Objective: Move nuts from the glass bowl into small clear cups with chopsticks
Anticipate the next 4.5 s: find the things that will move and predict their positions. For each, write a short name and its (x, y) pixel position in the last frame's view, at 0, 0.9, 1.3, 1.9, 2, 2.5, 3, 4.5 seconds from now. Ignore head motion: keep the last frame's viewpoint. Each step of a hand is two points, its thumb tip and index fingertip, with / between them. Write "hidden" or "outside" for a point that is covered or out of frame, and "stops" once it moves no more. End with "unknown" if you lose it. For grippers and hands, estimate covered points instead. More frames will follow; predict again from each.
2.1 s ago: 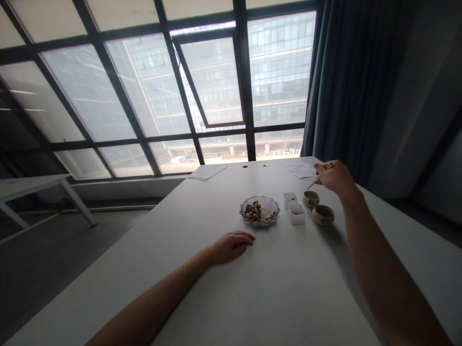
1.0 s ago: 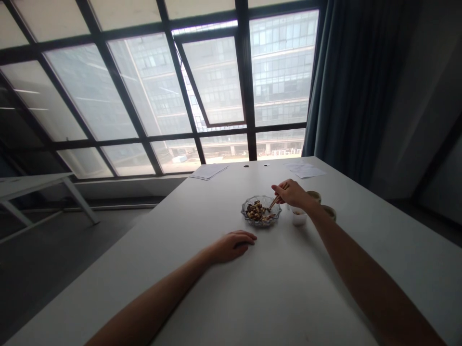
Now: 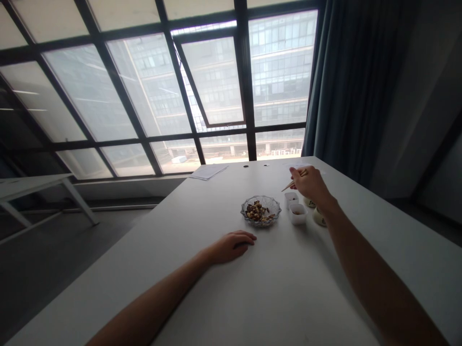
wooden chopsticks: (292, 183) (278, 196) (296, 183) (275, 198) (275, 199) (287, 187) (288, 191) (295, 183)
right hand: (287, 169)/(290, 181) (274, 182)/(278, 194) (288, 170)/(292, 181) (268, 185)/(274, 193) (269, 187)/(274, 195) (282, 174)/(286, 186) (281, 179)/(288, 190) (287, 170)/(293, 183)

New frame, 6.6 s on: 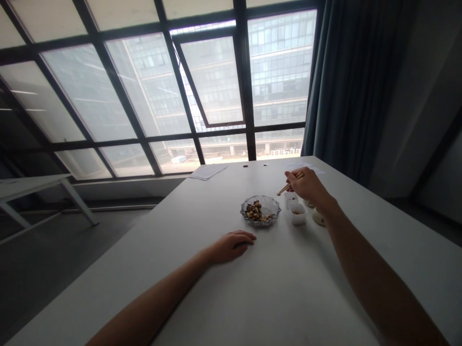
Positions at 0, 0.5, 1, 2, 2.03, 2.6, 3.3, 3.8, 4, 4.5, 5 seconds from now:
wooden chopsticks: (287, 185) (297, 184) (307, 182) (272, 195) (272, 195) (277, 191) (298, 188) (273, 194) (270, 196) (274, 192) (295, 194)
brown nut: hidden hidden hidden hidden hidden hidden hidden hidden hidden (263, 199) (290, 207)

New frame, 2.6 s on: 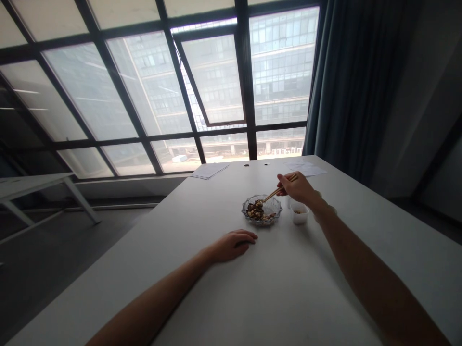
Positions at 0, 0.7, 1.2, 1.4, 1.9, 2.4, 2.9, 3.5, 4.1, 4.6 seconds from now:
wooden chopsticks: (277, 190) (298, 188) (273, 194) (270, 196) (274, 192) (295, 194) (285, 193) (282, 185) (273, 198) (273, 199)
brown nut: hidden hidden hidden hidden (263, 198) (290, 207) hidden hidden hidden hidden
right hand: (275, 175)/(278, 187) (290, 172)/(297, 183) (268, 185)/(272, 193) (264, 190)/(270, 198) (268, 182)/(274, 193) (285, 180)/(294, 190) (278, 181)/(284, 194) (276, 174)/(282, 185) (267, 189)/(274, 198) (269, 189)/(275, 198)

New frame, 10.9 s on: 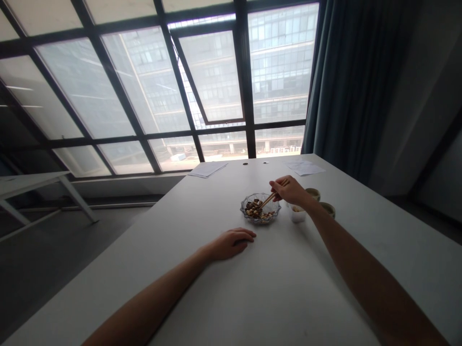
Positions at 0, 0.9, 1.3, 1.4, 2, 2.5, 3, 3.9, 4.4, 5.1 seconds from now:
wooden chopsticks: (271, 196) (268, 200) (268, 199) (270, 199) (272, 198) (280, 189) (302, 177) (281, 190) (275, 198) (276, 194)
small dark nut: hidden hidden hidden hidden hidden (269, 199) (290, 187) hidden hidden hidden
right hand: (265, 183)/(271, 193) (261, 188)/(269, 198) (261, 188)/(269, 198) (262, 187)/(269, 196) (267, 185)/(272, 194) (277, 173)/(280, 185) (304, 161)/(303, 172) (279, 174)/(283, 186) (266, 185)/(274, 197) (272, 176)/(278, 190)

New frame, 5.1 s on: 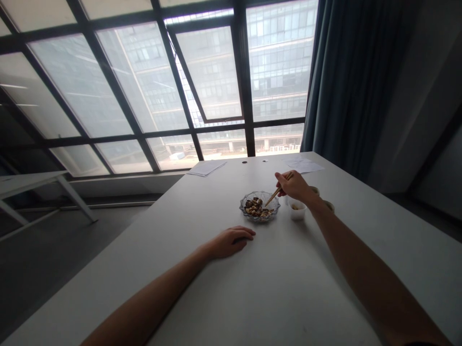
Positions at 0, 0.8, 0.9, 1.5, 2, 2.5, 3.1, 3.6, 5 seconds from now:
wooden chopsticks: (276, 192) (276, 192) (278, 188) (294, 181) (278, 192) (279, 193) (275, 189) (277, 191) hidden
small dark nut: hidden (267, 205) (267, 198) (287, 192) hidden hidden hidden hidden hidden
right hand: (272, 174)/(277, 188) (269, 176)/(276, 190) (274, 170)/(280, 185) (289, 167)/(293, 177) (272, 178)/(279, 188) stops

